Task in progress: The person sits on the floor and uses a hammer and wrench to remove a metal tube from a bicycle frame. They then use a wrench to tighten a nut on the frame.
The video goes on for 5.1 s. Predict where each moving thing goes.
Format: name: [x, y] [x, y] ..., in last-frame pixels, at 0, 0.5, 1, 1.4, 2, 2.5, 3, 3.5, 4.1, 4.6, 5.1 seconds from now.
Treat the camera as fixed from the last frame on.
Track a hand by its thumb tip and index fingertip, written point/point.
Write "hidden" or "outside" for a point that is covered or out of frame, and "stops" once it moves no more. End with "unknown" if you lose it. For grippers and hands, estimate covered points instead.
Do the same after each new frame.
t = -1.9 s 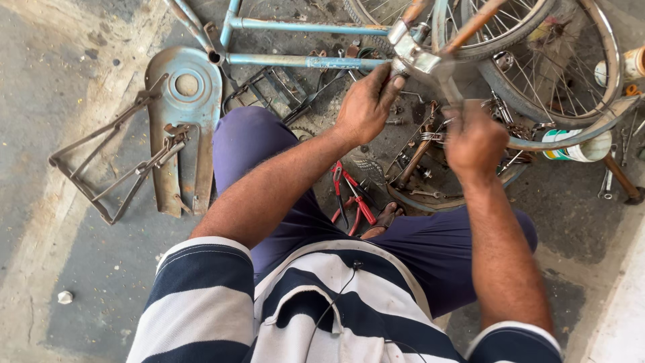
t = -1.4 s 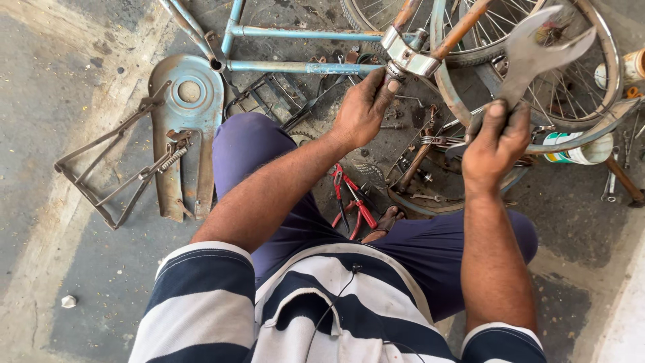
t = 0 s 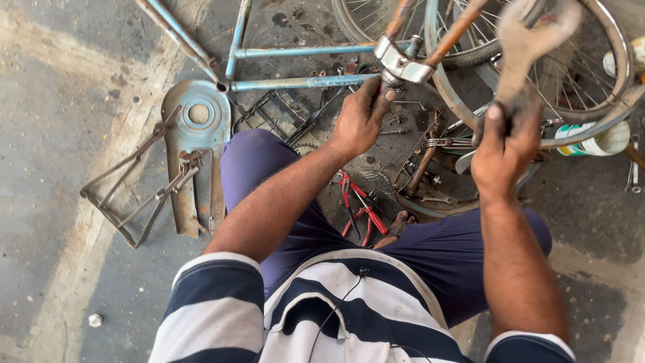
large silver open-ended wrench: [509, 89] [447, 97] [499, 100] [379, 168] [366, 153] stops
rusty bicycle fork: [406, 56] [409, 55] [405, 55] [413, 58] [431, 70] [379, 82] [327, 43] [285, 39] [328, 85] [301, 67] [397, 112]
chrome fork crown cover: [403, 63] [401, 58] [402, 60] [410, 64] [429, 76] [380, 63] [337, 51] [277, 33] [323, 83] [296, 61] [402, 117]
small metal bearing ring: [392, 80] [393, 78] [391, 77] [399, 81] [417, 91] [382, 130] [392, 164] [575, 223] [487, 225] [488, 226] hidden
left hand: [393, 91]/[387, 85] [396, 92]/[387, 83] [393, 91]/[383, 89] [399, 94]/[388, 87] [416, 127]/[399, 99] [409, 70]/[340, 37] outside outside [332, 87]/[327, 57] [309, 64]/[287, 23] [378, 73]/[365, 78]
right hand: [497, 104]/[513, 79] [443, 109]/[454, 87] [484, 109]/[488, 106] [373, 152]/[378, 150] [419, 91]/[410, 98] [366, 127]/[364, 131] [385, 170]/[378, 164] [568, 217]/[568, 218] [485, 220]/[494, 222] [482, 220]/[505, 228] unknown

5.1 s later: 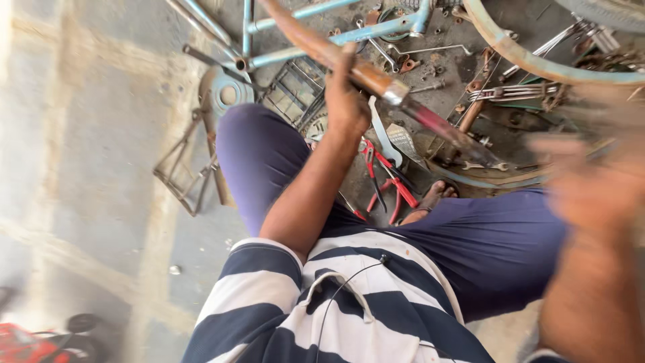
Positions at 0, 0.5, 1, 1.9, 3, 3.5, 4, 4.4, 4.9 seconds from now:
large silver open-ended wrench: [382, 133] [382, 133] [382, 133] [382, 133] [369, 134] [368, 134] [368, 123] [368, 124] [357, 132]
rusty bicycle fork: [388, 88] [361, 97] [360, 101] [291, 42] [270, 56] [274, 40] [273, 21] [269, 24] [270, 12]
chrome fork crown cover: [396, 93] [368, 106] [359, 112] [294, 46] [273, 60] [277, 42] [276, 25] [272, 28] [274, 15]
left hand: [348, 49]/[349, 51] [329, 49]/[329, 29] [317, 57]/[333, 17] outside [134, 55]/outside [136, 39]/outside [145, 25]/outside [149, 20]/outside [153, 9]/outside

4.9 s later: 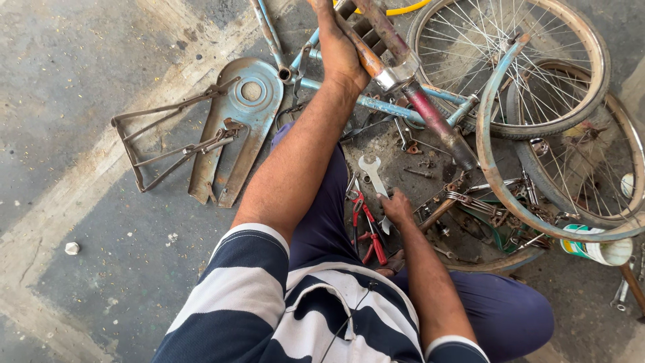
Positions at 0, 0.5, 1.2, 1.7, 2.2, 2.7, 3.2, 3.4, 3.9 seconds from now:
large silver open-ended wrench: [381, 192] [430, 173] [557, 146] [543, 147] [534, 156] [518, 155] [503, 158] [524, 154] [505, 151]
rusty bicycle fork: [395, 71] [417, 63] [428, 102] [437, 121] [430, 120] [429, 118] stops
chrome fork crown cover: [397, 75] [413, 66] [408, 113] [411, 136] [403, 135] stops
left hand: [320, 2]/outside [360, 6]/[375, 3] [425, 42]/[425, 3] [458, 80]/[465, 57] [461, 86]/[463, 59] [463, 90]/[465, 55] [464, 91]/[464, 61] [463, 90]/[461, 70] [467, 87]/[458, 72]
right hand: [379, 194]/[392, 191] [404, 195]/[405, 191] [521, 175]/[527, 165] [506, 170]/[515, 152] [492, 178]/[509, 160] [502, 173]/[506, 158] [501, 170]/[505, 148] [508, 169]/[509, 148] [499, 166]/[501, 146]

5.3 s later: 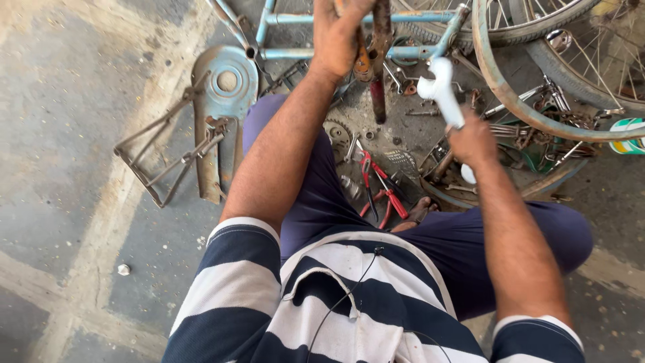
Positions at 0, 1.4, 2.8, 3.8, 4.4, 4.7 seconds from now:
large silver open-ended wrench: [451, 113] [457, 160] stops
rusty bicycle fork: [371, 61] [484, 98] [449, 112] [447, 116] stops
left hand: [369, 9]/outside [427, 119]/[414, 119] [446, 108]/[450, 91] [434, 97]/[447, 93] [436, 97]/[436, 97] [424, 78]/[431, 89]
right hand: [450, 129]/[457, 115] [479, 108]/[479, 107] [441, 121]/[451, 118] [440, 122]/[449, 118] stops

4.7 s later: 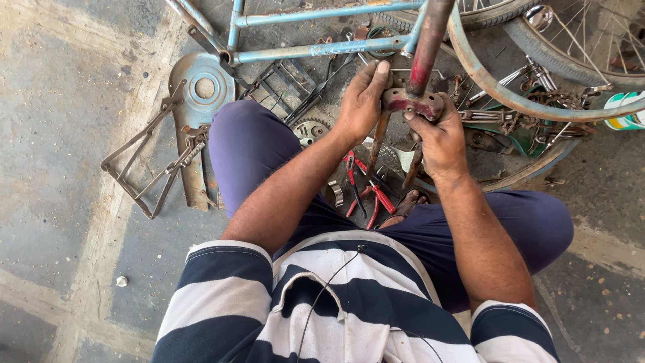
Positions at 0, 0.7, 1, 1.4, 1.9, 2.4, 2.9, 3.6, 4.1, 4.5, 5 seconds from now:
rusty bicycle fork: [413, 103] [419, 103] [416, 103] [412, 103] [411, 106] [410, 105] [413, 111] [389, 99] [385, 80] [388, 81] [394, 96]
left hand: [385, 65]/[398, 75] [396, 87]/[406, 98] [392, 84]/[406, 91] [389, 84]/[404, 95] [388, 85]/[403, 96] [387, 84]/[402, 88] [394, 91]/[403, 100] [367, 81]/[380, 48] [400, 109]/[396, 66] [398, 113]/[398, 69] [399, 129]/[412, 75]
right hand: [407, 113]/[419, 105] [423, 100]/[426, 90] [433, 95]/[427, 91] [427, 101]/[426, 94] [439, 94]/[435, 95] [431, 105]/[448, 85] [430, 110]/[447, 85] [380, 135]/[385, 122] [381, 131]/[387, 122] [385, 127]/[393, 122] [406, 119]/[408, 85]

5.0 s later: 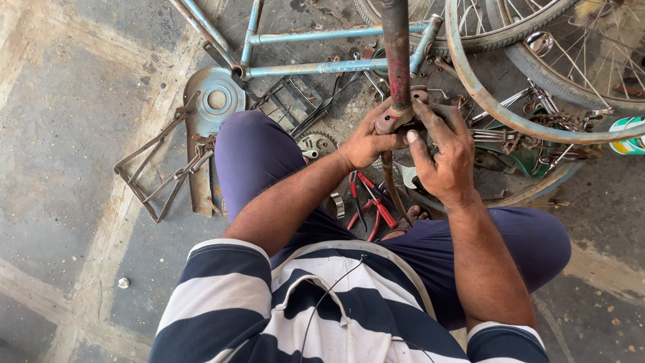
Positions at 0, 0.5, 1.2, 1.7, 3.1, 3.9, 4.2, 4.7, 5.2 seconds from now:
rusty bicycle fork: [401, 113] [399, 114] [392, 113] [391, 109] [370, 57] [602, 260] [597, 286] [562, 242] [557, 223]
left hand: [404, 145]/[420, 94] [410, 142]/[420, 92] [402, 133]/[400, 79] [403, 126]/[391, 73] [357, 63]/[350, 37] [403, 109]/[403, 98] [399, 145]/[393, 134] [395, 149]/[393, 127] [385, 92]/[366, 69]
right hand: [412, 135]/[415, 103] [412, 132]/[412, 109] [417, 120]/[423, 104] [416, 117]/[421, 102] [412, 136]/[422, 126] [564, 266]/[577, 270] [551, 240]/[560, 242] [558, 229]/[564, 230] [411, 125]/[419, 113]

